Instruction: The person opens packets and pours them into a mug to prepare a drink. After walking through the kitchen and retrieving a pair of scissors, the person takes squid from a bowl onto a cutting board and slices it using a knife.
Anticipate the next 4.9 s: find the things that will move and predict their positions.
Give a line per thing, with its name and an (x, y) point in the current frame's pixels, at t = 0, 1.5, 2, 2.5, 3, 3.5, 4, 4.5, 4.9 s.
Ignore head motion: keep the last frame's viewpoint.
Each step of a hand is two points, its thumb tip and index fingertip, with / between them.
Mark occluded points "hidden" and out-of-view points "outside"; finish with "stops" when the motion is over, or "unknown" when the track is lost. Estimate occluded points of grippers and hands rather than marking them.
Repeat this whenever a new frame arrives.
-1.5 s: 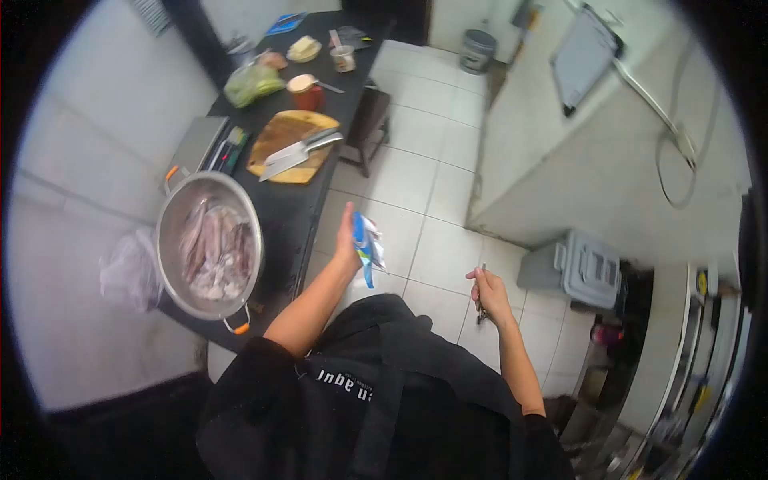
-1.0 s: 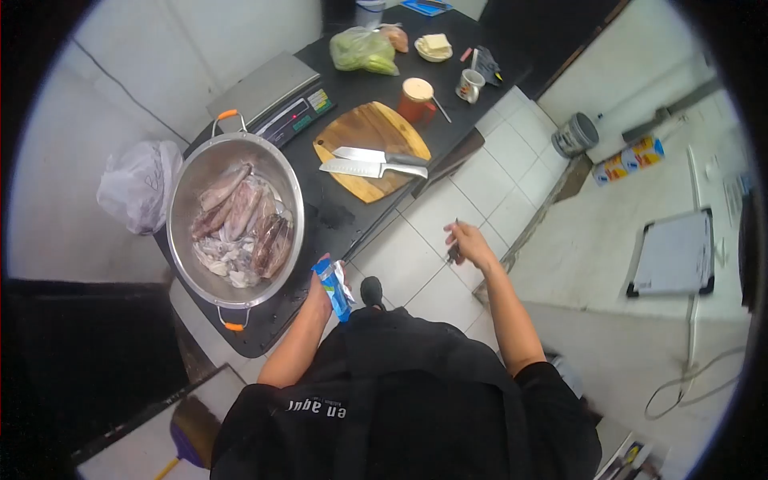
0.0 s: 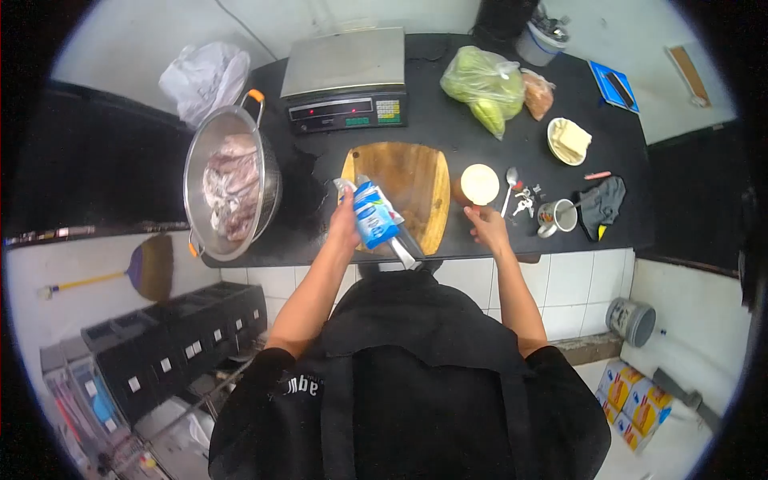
blue drink powder packet: (374, 216) (416, 209) (398, 204) (398, 204) (403, 216) (302, 218) (326, 270) (354, 287) (372, 279)
white and red coffee packet: (386, 204) hidden (412, 183) stops
cream round mug lid: (480, 184) (493, 156) (474, 170) (509, 152) (512, 175) stops
large all-steel knife: (390, 238) (390, 238) (390, 238) (390, 238) (390, 238) (390, 238) (390, 238) (390, 238) (360, 223)
left hand: (345, 189)/(368, 192) (410, 195)/(407, 184) (476, 200)/(462, 158) (468, 190)/(459, 155) (397, 199)/(392, 193) (301, 225)/(296, 207) (323, 261)/(323, 252) (345, 272)/(348, 263) (364, 265)/(364, 260)
right hand: (467, 210)/(472, 214) (479, 165)/(491, 133) (462, 183)/(472, 152) (496, 153)/(511, 138) (441, 172)/(445, 154) (291, 203)/(295, 195) (334, 254)/(337, 249) (418, 224)/(420, 211) (403, 243)/(407, 239)

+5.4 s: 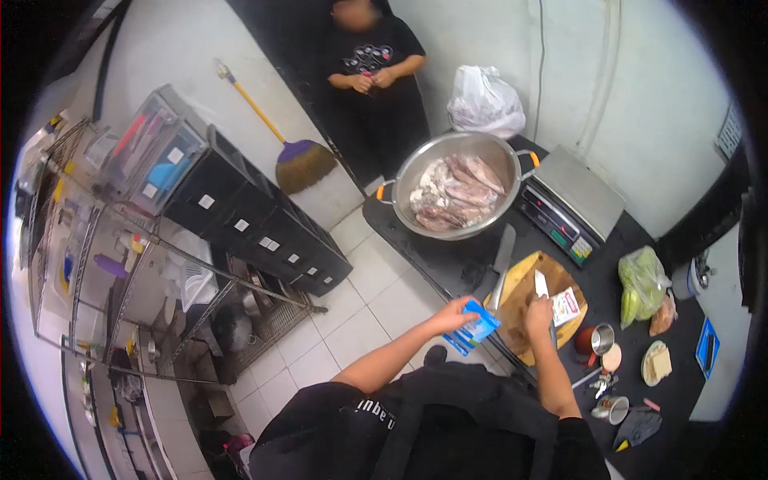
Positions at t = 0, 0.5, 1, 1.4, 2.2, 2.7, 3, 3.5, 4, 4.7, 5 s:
blue drink powder packet: (473, 328) (505, 322) (511, 322) (513, 321) (519, 322) (544, 313) (543, 315) (570, 313) (573, 317) (584, 332) (595, 333)
gray-handled knife: (542, 294) (550, 334) (535, 325) (535, 321) (541, 333) stops
small blue packet strip: hidden hidden hidden hidden hidden (556, 283) (541, 247) (564, 303) (566, 311) (587, 322) hidden
left hand: (479, 316)/(479, 310) (516, 311)/(517, 303) (518, 312)/(520, 300) (518, 310)/(519, 301) (518, 310)/(532, 305) (555, 287)/(552, 290) (544, 257)/(541, 261) (574, 312)/(562, 321) (570, 318)/(563, 326) (582, 324)/(591, 316) (595, 333)/(604, 323)
right hand: (532, 302)/(537, 303) (543, 355)/(551, 351) (545, 356)/(541, 334) (540, 342)/(541, 328) (533, 334)/(545, 316) (552, 321)/(553, 311) (548, 332)/(551, 317) (572, 326)/(578, 315) (572, 330)/(572, 323) (589, 344)/(591, 346) (594, 341)/(595, 346)

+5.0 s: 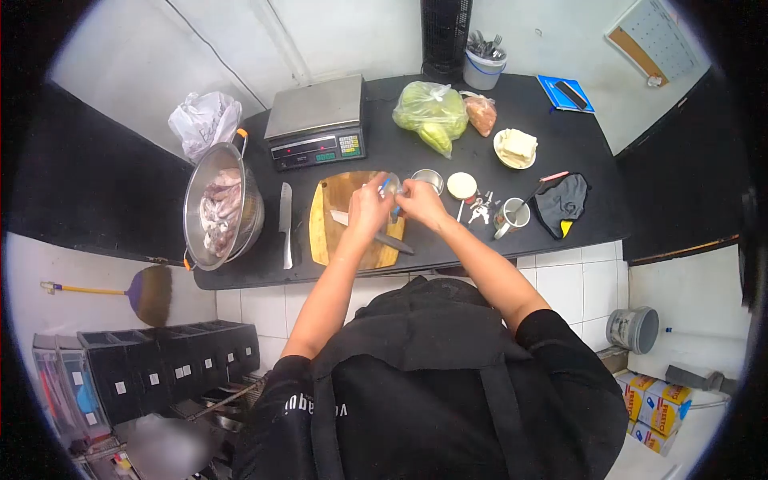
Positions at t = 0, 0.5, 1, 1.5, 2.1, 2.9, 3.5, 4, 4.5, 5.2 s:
blue drink powder packet: (391, 192) (395, 189) (447, 168) (436, 180) (428, 183) (443, 174) (393, 207) (362, 220) (330, 201) (313, 208)
white and red coffee packet: (372, 199) (372, 199) (372, 199) (372, 199) (372, 199) (372, 199) (372, 199) (372, 199) (373, 200) (344, 199)
left hand: (384, 194)/(387, 177) (383, 182)/(391, 169) (423, 166)/(438, 148) (412, 186)/(420, 173) (403, 191)/(408, 179) (342, 223)/(349, 217) (351, 213)/(343, 200) (297, 205)/(296, 191) (301, 213)/(298, 204) (313, 227)/(299, 215)
right hand: (396, 198)/(405, 200) (430, 173)/(423, 178) (465, 170)/(460, 163) (458, 170)/(455, 164) (444, 171)/(439, 164) (463, 171)/(461, 161) (397, 213)/(391, 204) (357, 225)/(351, 220) (380, 191)/(380, 181) (354, 184)/(356, 187)

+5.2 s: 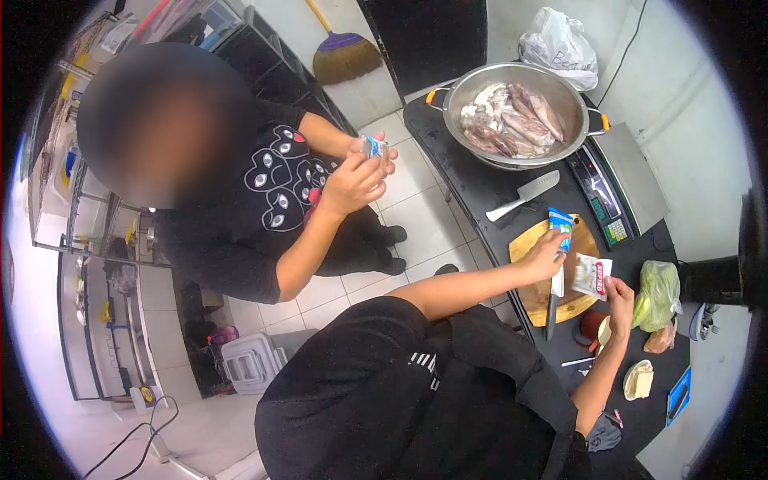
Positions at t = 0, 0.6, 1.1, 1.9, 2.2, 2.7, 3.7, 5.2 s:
white and red coffee packet: (592, 276) (601, 281) (598, 282) (551, 284) (532, 283) (533, 286) (531, 296) hidden
gray-handled knife: (554, 295) (554, 295) (554, 295) (549, 301) (559, 309) (557, 310) hidden (581, 300)
left hand: (561, 256)/(566, 235) (581, 269)/(583, 247) (581, 282)/(590, 261) (554, 274)/(556, 273) (541, 276)/(542, 272) (541, 277)/(541, 267) (607, 351)/(595, 364) (568, 256)/(568, 260)
right hand: (608, 282)/(603, 283) (606, 284)/(604, 285) (604, 289)/(606, 288) (555, 307)/(565, 298) (558, 335)/(566, 322) (565, 332)/(567, 308) (571, 359)/(575, 333) (564, 346)/(566, 334)

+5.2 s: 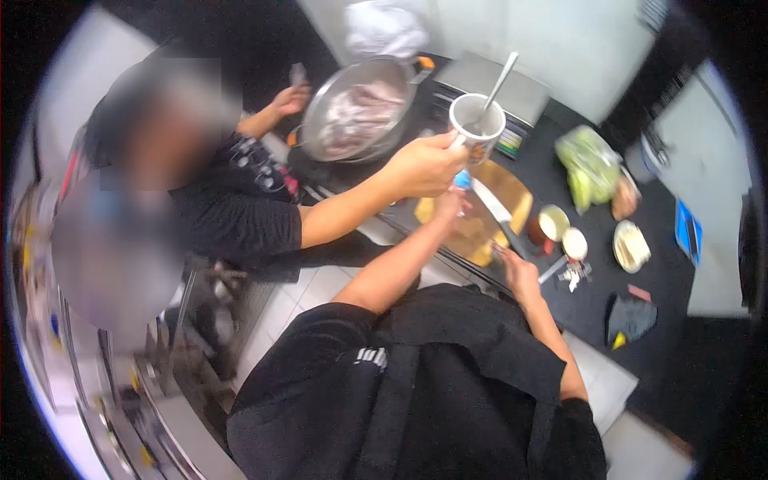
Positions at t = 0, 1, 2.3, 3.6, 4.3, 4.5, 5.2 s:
blue drink powder packet: (462, 180) (462, 180) (462, 180) (462, 180) (462, 180) (462, 180) (444, 166)
white and red coffee packet: hidden (535, 192) (581, 232) (564, 217) (560, 214) (551, 201) (465, 172)
red steel mug: (548, 227) (548, 227) (548, 227) (548, 227) (549, 223) (546, 208) (480, 216)
left hand: (457, 185)/(460, 189) (523, 193)/(526, 170) (572, 225)/(572, 216) (553, 208)/(551, 200) (547, 206)/(545, 201) (532, 198)/(530, 191) (455, 174)/(448, 178)
right hand: (504, 259)/(498, 247) (539, 210)/(531, 199) (579, 246)/(577, 237) (584, 226)/(587, 214) (547, 236)/(543, 238) (546, 228)/(543, 232) (490, 239)/(487, 246)

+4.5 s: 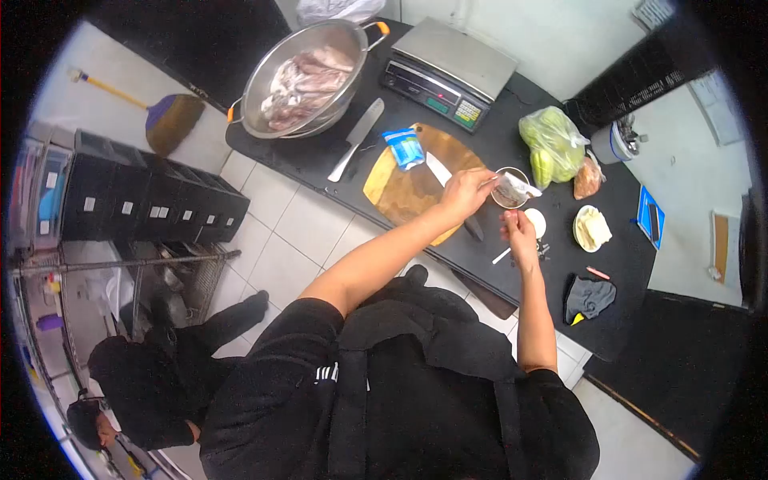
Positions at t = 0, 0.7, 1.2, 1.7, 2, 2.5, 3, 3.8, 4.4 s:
blue drink powder packet: (404, 148) (397, 139) hidden hidden hidden hidden (229, 461) hidden hidden
white and red coffee packet: (516, 187) (418, 145) (347, 178) (266, 319) (261, 384) (233, 420) (226, 453) hidden hidden
red steel mug: (508, 192) (439, 201) (391, 190) (234, 303) (218, 374) (181, 392) (162, 357) (124, 295) (107, 292)
left hand: (494, 183)/(493, 175) (407, 148)/(399, 151) (337, 187)/(333, 186) (282, 328)/(268, 330) (258, 389)/(262, 391) (237, 421)/(242, 425) (223, 454)/(221, 453) (210, 456)/(219, 457) (208, 443)/(215, 447)
right hand: (507, 212)/(502, 215) (446, 224)/(443, 230) (409, 205)/(408, 209) (239, 302)/(248, 300) (207, 369)/(213, 366) (175, 389)/(179, 385) (159, 360)/(166, 360) (124, 290)/(128, 292) (104, 288)/(106, 283)

